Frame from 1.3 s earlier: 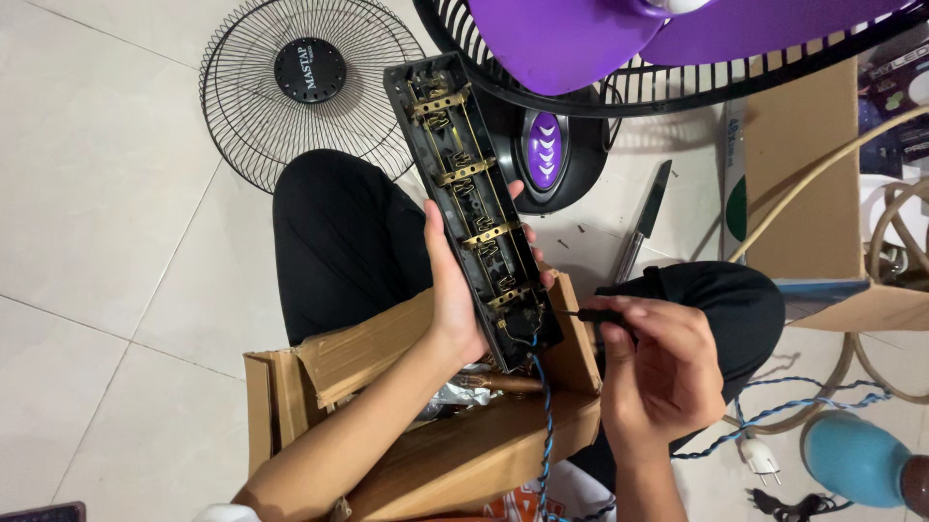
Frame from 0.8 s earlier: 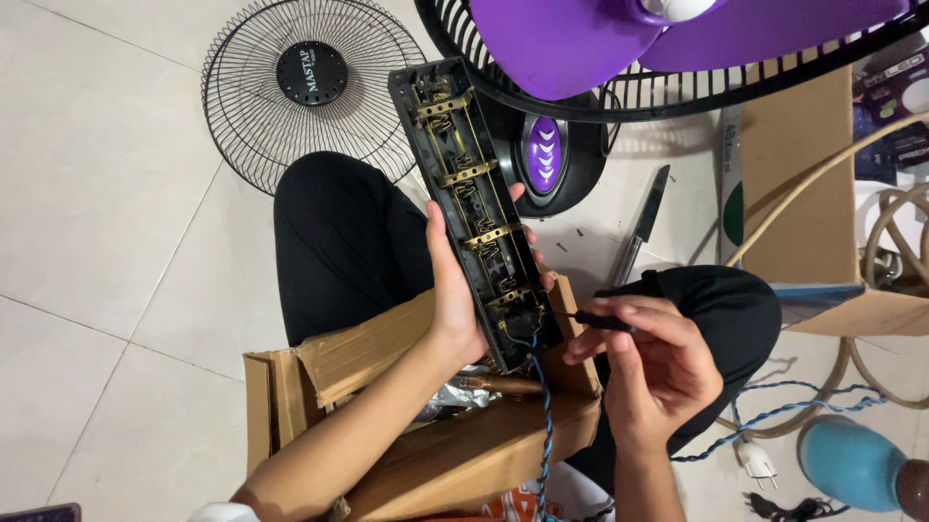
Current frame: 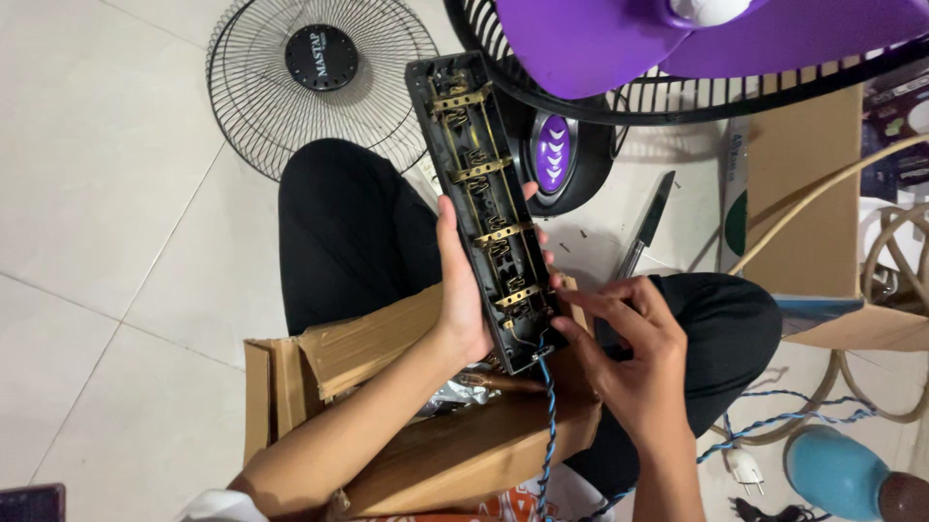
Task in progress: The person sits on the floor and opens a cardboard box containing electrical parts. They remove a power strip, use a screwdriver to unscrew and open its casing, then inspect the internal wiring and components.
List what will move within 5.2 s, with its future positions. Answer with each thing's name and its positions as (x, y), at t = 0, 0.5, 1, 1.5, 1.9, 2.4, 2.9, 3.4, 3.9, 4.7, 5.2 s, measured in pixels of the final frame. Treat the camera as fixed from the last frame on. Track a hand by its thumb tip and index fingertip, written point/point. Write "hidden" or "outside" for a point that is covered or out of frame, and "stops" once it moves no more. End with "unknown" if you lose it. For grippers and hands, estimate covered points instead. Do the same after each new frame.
black-handled screwdriver: hidden hidden hidden (605, 334) (595, 326) (593, 322) (598, 329) (610, 332) (610, 312) (606, 318) (604, 319)
right hand: (557, 325)/(569, 288) (552, 321)/(558, 304) (556, 304)/(567, 303) (747, 348)/(696, 394) (699, 336)/(667, 378) (629, 333)/(622, 307) (622, 342)/(629, 319) (609, 334)/(648, 335) (632, 320)/(662, 292) (629, 324)/(659, 311) (630, 345)/(654, 330)

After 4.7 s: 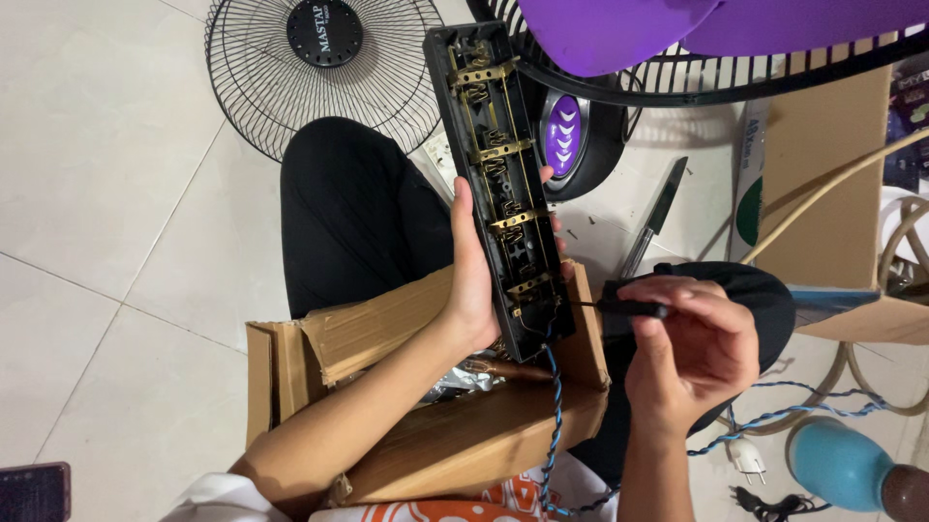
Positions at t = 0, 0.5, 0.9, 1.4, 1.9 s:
black-handled screwdriver: (618, 307) (617, 309) (614, 309) (612, 306) (630, 338)
left hand: (451, 182)/(550, 170) (451, 181)/(549, 170) (450, 182)/(549, 171) (452, 180)/(548, 170) (475, 190)/(538, 191)
right hand: (643, 314)/(674, 302) (644, 336)/(669, 321) (639, 333)/(658, 325) (645, 313)/(665, 303) (626, 289)/(620, 277)

